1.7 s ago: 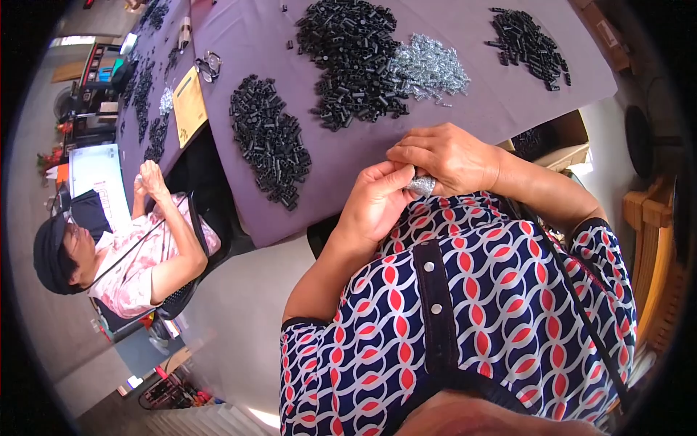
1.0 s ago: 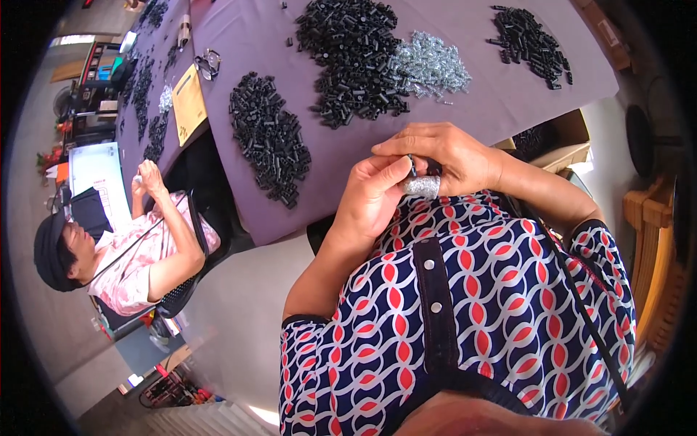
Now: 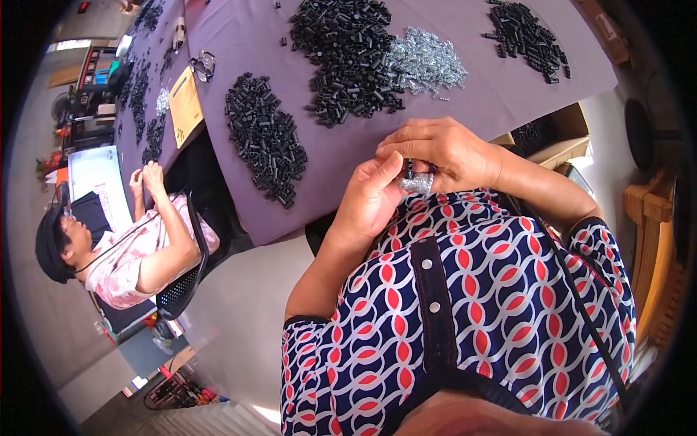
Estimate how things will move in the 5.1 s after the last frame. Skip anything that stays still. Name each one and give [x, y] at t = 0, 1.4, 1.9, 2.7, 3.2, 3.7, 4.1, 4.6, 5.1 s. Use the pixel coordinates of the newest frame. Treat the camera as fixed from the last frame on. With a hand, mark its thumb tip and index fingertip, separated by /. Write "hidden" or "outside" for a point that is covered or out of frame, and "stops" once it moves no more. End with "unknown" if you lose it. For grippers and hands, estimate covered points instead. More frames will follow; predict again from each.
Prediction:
left hand: [388, 152]/[414, 160] [376, 141]/[375, 138] [379, 141]/[377, 137] [390, 123]/[387, 113] [396, 118]/[391, 111] [404, 109]/[398, 104] [389, 124]/[386, 119] [373, 106]/[378, 94] [378, 100]/[380, 93]
right hand: [409, 180]/[387, 152] [494, 60]/[478, 33] [509, 37]/[498, 20] [476, 105]/[459, 86] [482, 95]/[467, 77] [460, 117]/[445, 99] [457, 114]/[448, 98] [457, 120]/[449, 106] [452, 121]/[449, 109]

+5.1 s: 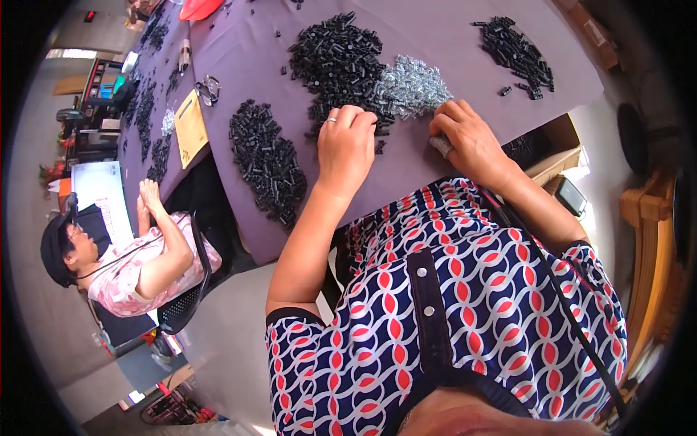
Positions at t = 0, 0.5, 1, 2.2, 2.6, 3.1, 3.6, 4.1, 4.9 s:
small black plastic tube: hidden hidden [375, 139] [398, 189] [371, 169] [390, 166] [391, 164] [394, 172] [407, 176]
left hand: [372, 127]/[374, 120] [383, 138]/[383, 129] [372, 144]/[375, 137] [393, 194]/[397, 186] [368, 173]/[372, 168] [386, 171]/[391, 163] [382, 170]/[392, 163] [384, 174]/[395, 170] [398, 181]/[407, 180]
right hand: [443, 143]/[439, 132] [442, 143]/[442, 131] [444, 142]/[442, 131] [414, 176]/[401, 163] [400, 143]/[389, 135] [404, 165]/[390, 160] [430, 167]/[397, 159] [416, 172]/[398, 166] [431, 181]/[394, 157]

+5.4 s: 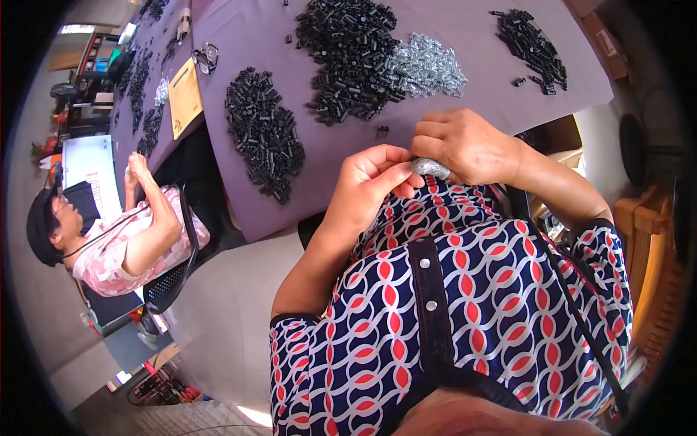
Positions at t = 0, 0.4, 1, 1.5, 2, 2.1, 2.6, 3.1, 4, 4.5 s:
left hand: [406, 164]/[414, 158] [413, 158]/[419, 153] [404, 152]/[406, 144] [392, 151]/[409, 149] [394, 152]/[415, 151] [395, 152]/[416, 153] [404, 154]/[420, 152] [373, 137]/[369, 124] [380, 134]/[377, 126] [379, 106]/[376, 87]
right hand: [433, 169]/[427, 151] [431, 161]/[424, 142] [411, 162]/[398, 126] [401, 174]/[399, 138] [402, 177]/[388, 136] [402, 178]/[390, 138] [410, 175]/[400, 147] [503, 90]/[500, 54] [434, 138]/[418, 106] [448, 131]/[423, 104]

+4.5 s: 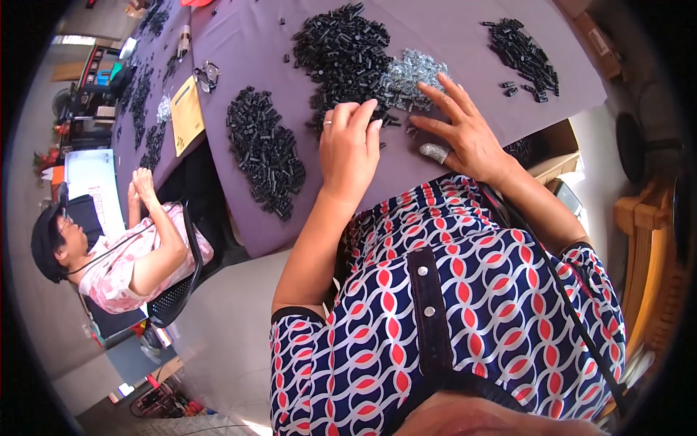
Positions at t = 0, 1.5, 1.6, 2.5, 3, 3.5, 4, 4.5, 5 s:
small black plastic tube: hidden hidden hidden [369, 157] [399, 159] [410, 180] [399, 169] [383, 168] [367, 166]
left hand: [376, 123]/[372, 104] [372, 113]/[367, 107] [372, 112]/[367, 107] [359, 156]/[369, 150] [387, 155]/[398, 153] [400, 173]/[408, 174] [388, 164]/[399, 162] [398, 187]/[404, 184] [359, 169]/[367, 165]

